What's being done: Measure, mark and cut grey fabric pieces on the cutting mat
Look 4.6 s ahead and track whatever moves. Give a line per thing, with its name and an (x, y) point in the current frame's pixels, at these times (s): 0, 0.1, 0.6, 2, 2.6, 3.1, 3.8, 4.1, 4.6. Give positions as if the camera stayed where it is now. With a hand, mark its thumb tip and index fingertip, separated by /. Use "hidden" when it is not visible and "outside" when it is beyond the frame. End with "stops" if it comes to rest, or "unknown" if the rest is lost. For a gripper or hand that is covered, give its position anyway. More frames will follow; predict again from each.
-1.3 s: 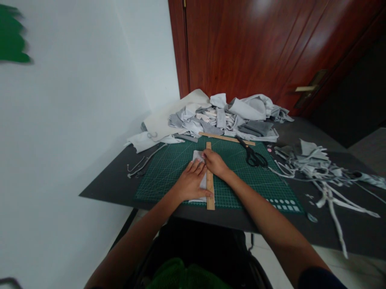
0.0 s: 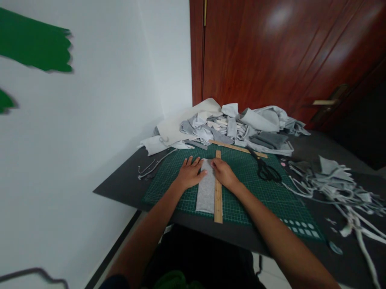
left hand: (207, 173)/(203, 161) (206, 173)/(201, 159) (203, 214)/(200, 176) (205, 212)/(209, 196) (200, 208)/(204, 210) (209, 205)/(201, 209) (212, 182)/(212, 176) (214, 187)/(213, 171) (214, 193)/(214, 177)

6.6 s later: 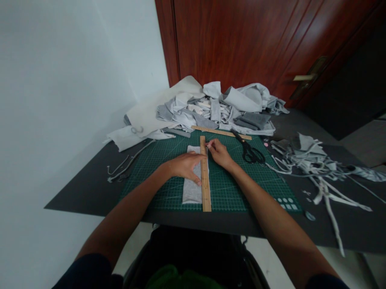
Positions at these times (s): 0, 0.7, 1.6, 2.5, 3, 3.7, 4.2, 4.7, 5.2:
right hand: (208, 146)/(208, 147) (205, 149)/(203, 150) (204, 150)/(202, 152) (209, 145)/(209, 146) stops

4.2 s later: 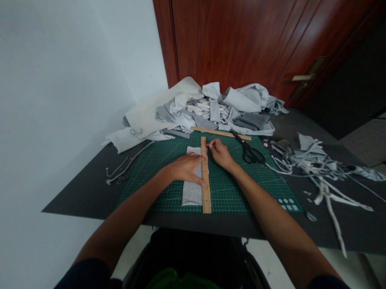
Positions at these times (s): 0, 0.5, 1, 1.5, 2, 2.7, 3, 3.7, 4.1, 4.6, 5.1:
right hand: (210, 145)/(210, 146) (210, 145)/(210, 146) (209, 145)/(209, 146) (211, 143)/(211, 144) (207, 148)/(204, 150) (207, 146)/(203, 148) (206, 147)/(201, 148) (207, 148)/(204, 148) stops

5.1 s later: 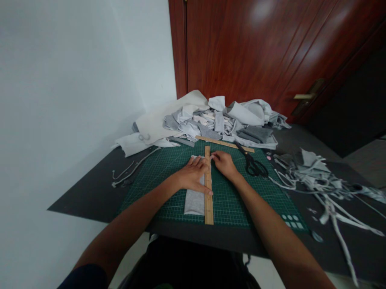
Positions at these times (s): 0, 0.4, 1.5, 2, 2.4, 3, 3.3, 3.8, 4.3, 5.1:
pink tailor's chalk: (212, 157) (211, 157) (211, 159) (212, 157) (211, 160) (212, 157) (212, 157) (212, 160) (212, 167) (213, 177)
right hand: (212, 156)/(209, 157) (211, 156)/(208, 156) (211, 158)/(208, 159) (211, 157)/(208, 158) (212, 159)/(208, 161) (211, 158)/(207, 158) (211, 157)/(207, 157) (211, 160)/(208, 161) (212, 167)/(209, 169) (214, 179)/(212, 179)

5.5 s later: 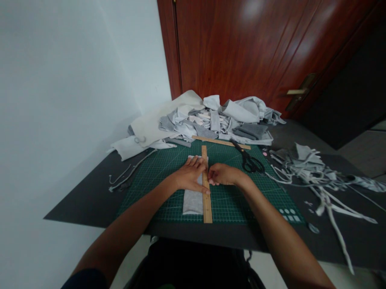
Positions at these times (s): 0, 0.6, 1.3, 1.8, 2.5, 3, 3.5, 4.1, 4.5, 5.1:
pink tailor's chalk: (211, 181) (212, 184) (214, 179) (211, 178) (211, 183) (212, 172) stops
right hand: (213, 183)/(211, 183) (215, 186)/(211, 186) (214, 181)/(214, 180) (213, 180)/(211, 180) (215, 185)/(210, 184) (213, 175)/(211, 172) (210, 175)/(205, 173) stops

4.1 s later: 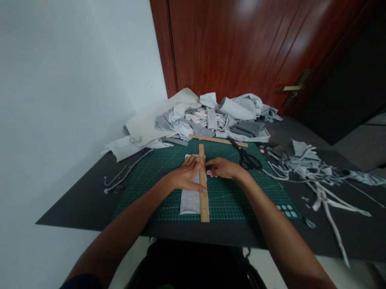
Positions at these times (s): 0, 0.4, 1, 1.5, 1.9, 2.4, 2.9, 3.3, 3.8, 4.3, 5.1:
pink tailor's chalk: (209, 173) (208, 172) (208, 172) (209, 171) (209, 171) (210, 172) (209, 170) (205, 155) stops
right hand: (207, 174)/(202, 172) (207, 174)/(202, 173) (207, 174)/(202, 172) (207, 174)/(202, 172) (207, 174)/(201, 172) (208, 174)/(202, 171) (207, 170)/(204, 168) (206, 154)/(202, 154) (207, 155)/(202, 156) (206, 154)/(201, 154) (205, 157)/(201, 158)

